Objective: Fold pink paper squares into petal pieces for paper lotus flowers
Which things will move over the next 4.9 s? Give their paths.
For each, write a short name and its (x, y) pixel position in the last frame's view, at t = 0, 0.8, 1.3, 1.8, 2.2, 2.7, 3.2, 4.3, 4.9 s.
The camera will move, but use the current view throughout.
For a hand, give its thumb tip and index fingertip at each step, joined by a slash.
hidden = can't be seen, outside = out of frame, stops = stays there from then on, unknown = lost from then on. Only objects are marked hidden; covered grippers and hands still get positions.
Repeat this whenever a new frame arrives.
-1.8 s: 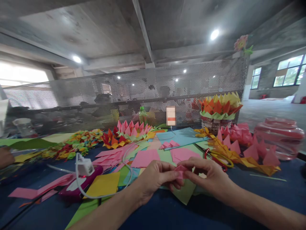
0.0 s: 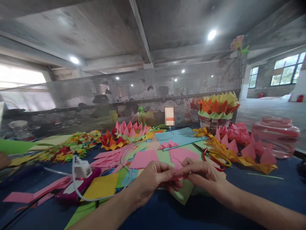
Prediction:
folded pink paper petal: (178, 172) (180, 170) (182, 174) (178, 175) (179, 175) (180, 179) (181, 180) (176, 172) (176, 176)
left hand: (181, 171)/(181, 181) (183, 173)/(180, 185) (186, 183)/(182, 190) (184, 185)/(178, 189) (186, 183)/(179, 193) (186, 183)/(179, 199) (182, 179)/(176, 198) (179, 172)/(171, 186) (182, 183)/(171, 189)
right hand: (184, 174)/(176, 178) (179, 174)/(178, 162) (180, 179)/(177, 166) (178, 179)/(185, 180) (179, 179)/(188, 183) (180, 180)/(188, 189) (179, 181)/(186, 191) (180, 172)/(184, 182) (180, 177)/(184, 184)

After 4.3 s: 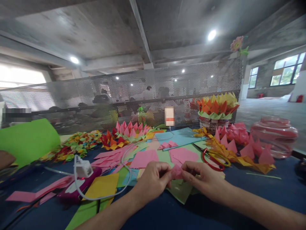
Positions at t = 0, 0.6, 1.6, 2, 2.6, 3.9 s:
folded pink paper petal: (176, 172) (176, 175) (177, 167) (178, 164) (184, 161) (186, 164)
strip of joined pink petals: (167, 146) (167, 146) (167, 146) (167, 146) (169, 145) (163, 153)
left hand: (179, 172)/(171, 185) (182, 183)/(171, 189) (175, 170)/(169, 180) (176, 168)/(169, 180) (170, 145)/(169, 144) (175, 159)/(170, 162)
right hand: (180, 172)/(184, 181) (179, 176)/(184, 184) (187, 167)/(187, 173) (188, 165)/(187, 172) (189, 156)/(191, 161) (193, 163)/(187, 161)

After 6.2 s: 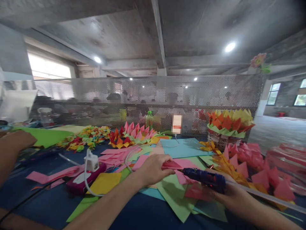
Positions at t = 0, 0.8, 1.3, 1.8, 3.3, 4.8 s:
strip of joined pink petals: (172, 165) (175, 169) (176, 170) (175, 169) (174, 166) (171, 160)
dark blue hot glue gun: (206, 178) (205, 180) (205, 181) (206, 181) (206, 178) outside
left hand: (175, 172)/(173, 167) (178, 176)/(176, 171) (179, 177)/(176, 172) (179, 176)/(175, 172) (178, 172)/(174, 167) (173, 164)/(171, 160)
right hand: (203, 187)/(201, 181) (205, 188)/(209, 192) (206, 189)/(207, 192) (206, 189)/(206, 190) (207, 187)/(208, 188) outside

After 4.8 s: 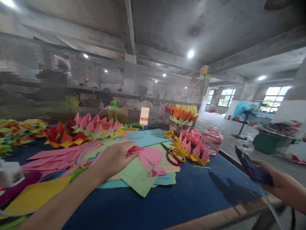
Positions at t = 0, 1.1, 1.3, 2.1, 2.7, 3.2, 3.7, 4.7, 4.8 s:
folded pink paper petal: (157, 171) (157, 171) (157, 171) (154, 154) (152, 160) stops
strip of joined pink petals: (136, 150) (135, 151) (133, 150) (138, 160) (139, 162) (139, 161) stops
dark blue hot glue gun: (252, 167) (226, 166) stops
left hand: (138, 153)/(136, 150) (138, 154)/(136, 151) (138, 155)/(133, 153) (145, 167)/(137, 166) (147, 171)/(145, 169) (147, 169)/(144, 170) (147, 168)/(145, 168) (146, 165)/(146, 166) (146, 165)/(145, 166)
right hand: (258, 173)/(252, 162) (184, 169)/(181, 169) (156, 165)/(160, 166) (159, 153)/(158, 151) (156, 159)/(154, 156) stops

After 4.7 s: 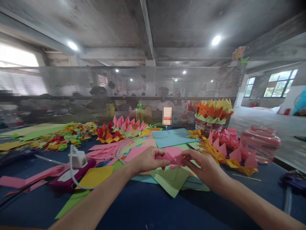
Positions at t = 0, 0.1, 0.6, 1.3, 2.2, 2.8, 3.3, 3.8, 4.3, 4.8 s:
folded pink paper petal: (177, 160) (178, 160) (177, 160) (180, 168) (180, 169) (179, 169) (180, 169) (185, 165) (172, 147) hidden
strip of joined pink petals: (166, 157) (166, 157) (166, 158) (170, 164) (169, 165) (169, 165) (170, 165) (171, 161) (163, 147) hidden
left hand: (173, 164)/(173, 165) (173, 164)/(172, 165) (174, 163)/(173, 165) (177, 169)/(175, 175) (177, 170)/(177, 171) (177, 173)/(178, 174) (178, 171)/(178, 172) (178, 169)/(176, 159) (162, 148)/(161, 149) unknown
right hand: (184, 160)/(181, 158) (184, 160)/(181, 158) (184, 161)/(180, 160) (178, 166)/(178, 166) (179, 172)/(180, 172) (179, 172)/(181, 173) (178, 174)/(183, 176) (179, 167)/(185, 172) (185, 159)/(182, 152) (182, 168)/(179, 158)

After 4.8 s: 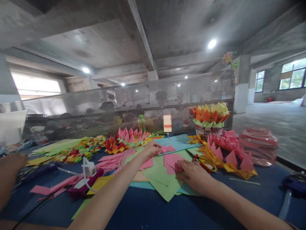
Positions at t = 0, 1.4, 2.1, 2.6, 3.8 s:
pink paper square: (173, 164) (166, 183) (165, 180) (166, 180) (168, 173)
right hand: (179, 174)/(177, 164) (181, 184)/(179, 188) (176, 186)/(177, 190) (175, 186)/(176, 189) (172, 171)/(178, 182)

